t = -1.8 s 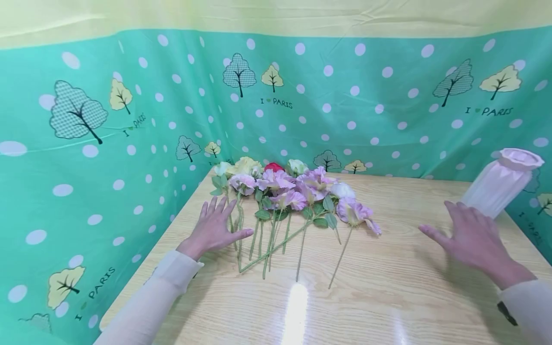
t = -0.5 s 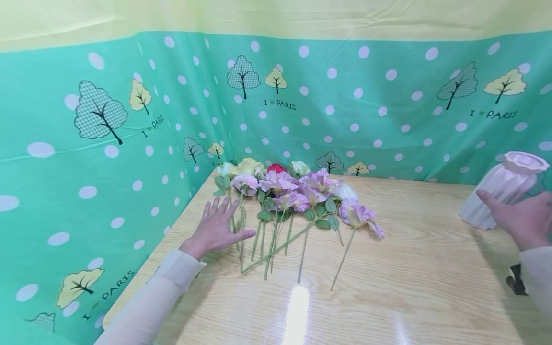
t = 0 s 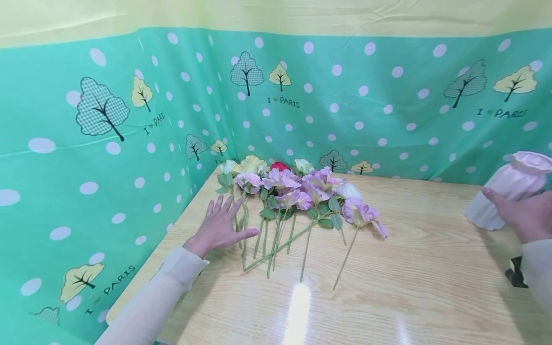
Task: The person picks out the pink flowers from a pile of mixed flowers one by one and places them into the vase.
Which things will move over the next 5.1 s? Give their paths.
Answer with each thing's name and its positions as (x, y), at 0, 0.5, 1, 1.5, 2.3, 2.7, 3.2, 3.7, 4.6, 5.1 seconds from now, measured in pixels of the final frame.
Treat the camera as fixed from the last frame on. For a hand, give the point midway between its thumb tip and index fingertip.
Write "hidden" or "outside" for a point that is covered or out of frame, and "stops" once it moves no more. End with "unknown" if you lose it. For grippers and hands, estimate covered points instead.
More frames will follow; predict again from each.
white ribbed ceramic vase: (509, 190) (508, 190) (502, 191) (487, 193) (458, 193) (442, 195) (434, 196) stops
right hand: (531, 184) (530, 182) (512, 197) (493, 199) (462, 198) (448, 198) (439, 199) (438, 200) (436, 213) (402, 225)

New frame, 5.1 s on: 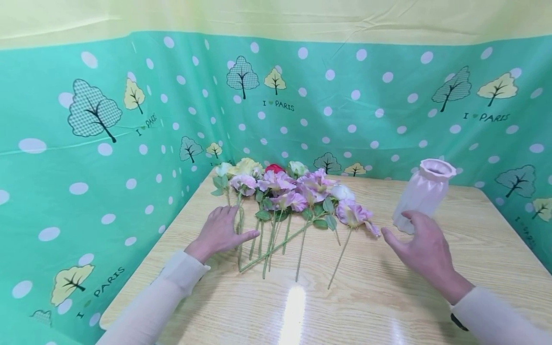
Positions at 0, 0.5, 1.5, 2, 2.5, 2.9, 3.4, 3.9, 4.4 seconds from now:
pink peony stem with bud: (243, 186) (243, 186) (245, 183) (247, 175) (254, 162) (261, 151) (285, 148) (306, 149) (330, 153)
left hand: (243, 219) (237, 238) (232, 240) (235, 236) (244, 228) (252, 225) (266, 222) (285, 225) (302, 230)
right hand: (394, 224) (383, 228) (380, 233) (380, 234) (378, 234) (377, 234) (374, 235) (370, 235) (359, 235)

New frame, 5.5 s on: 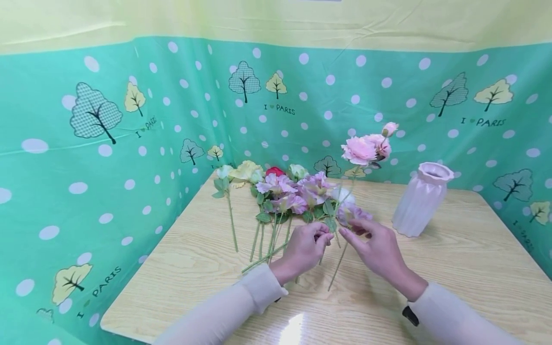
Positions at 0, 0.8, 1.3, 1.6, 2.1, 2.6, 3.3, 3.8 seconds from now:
pink peony stem with bud: (364, 158) (384, 163) (389, 158) (401, 150) (434, 128) (467, 108) (510, 81) (525, 64)
left hand: (330, 237) (340, 242) (339, 238) (331, 234) (314, 229) (303, 227) (296, 227) (295, 227)
right hand: (343, 229) (341, 225) (345, 222) (355, 213) (377, 194) (398, 180) (427, 154) (455, 133)

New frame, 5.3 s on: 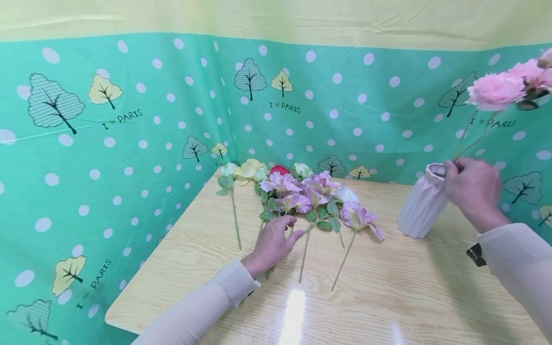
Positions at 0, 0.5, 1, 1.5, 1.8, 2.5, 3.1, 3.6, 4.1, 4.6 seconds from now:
pink peony stem with bud: (506, 101) (497, 117) (480, 148) (490, 155) stops
pink-lilac iris stem: (296, 203) (296, 203) (296, 203) (296, 203) (296, 203) (296, 203) (295, 204) (296, 199) (295, 190) (303, 182)
left hand: (298, 229) (297, 230) (293, 230) (286, 227) (278, 226) (275, 232) (270, 242) (273, 239) (279, 232) (287, 225)
right hand: (449, 166) (448, 171) (448, 180) (443, 188) (433, 192) (410, 211) (401, 222) (395, 229) (394, 230) (390, 231)

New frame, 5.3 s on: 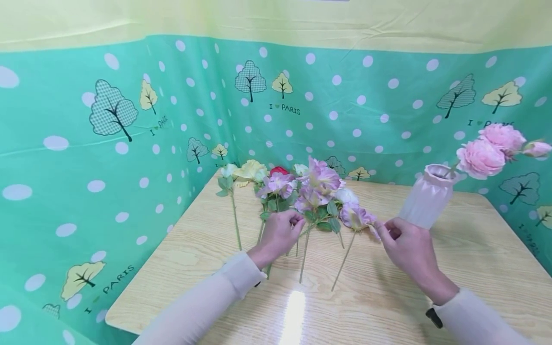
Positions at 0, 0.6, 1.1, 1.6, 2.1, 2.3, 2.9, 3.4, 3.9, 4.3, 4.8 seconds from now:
pink-lilac iris stem: (322, 180) (338, 181) (352, 179) (359, 182) (360, 185) (361, 185) (367, 183) (386, 174) (403, 163) (422, 145) (443, 130)
left hand: (302, 224) (315, 226) (327, 226) (333, 228) (336, 229) (337, 231) (334, 235) (318, 232) (306, 230) (299, 229) (296, 228)
right hand: (379, 230) (368, 229) (355, 228) (343, 219) (342, 215) (342, 216) (350, 214) (370, 205) (386, 192) (398, 176) (418, 161)

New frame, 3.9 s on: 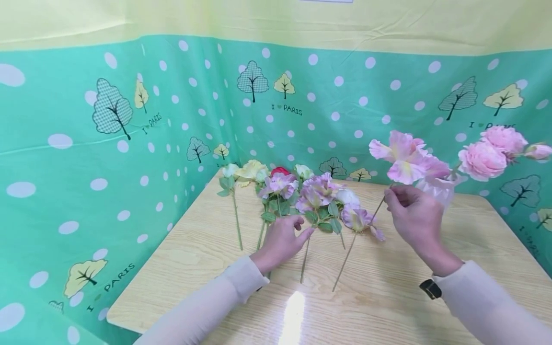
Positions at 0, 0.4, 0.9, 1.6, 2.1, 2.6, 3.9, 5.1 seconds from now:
pink-lilac iris stem: (405, 164) (425, 147) (446, 131) (502, 100) (499, 106) (465, 131) (436, 164) (436, 164)
left hand: (307, 230) (300, 229) (297, 228) (295, 228) (296, 229) (297, 229) (293, 228) (282, 224)
right hand: (387, 193) (400, 177) (420, 162) (467, 136) (474, 143) (449, 158) (435, 191) (400, 223)

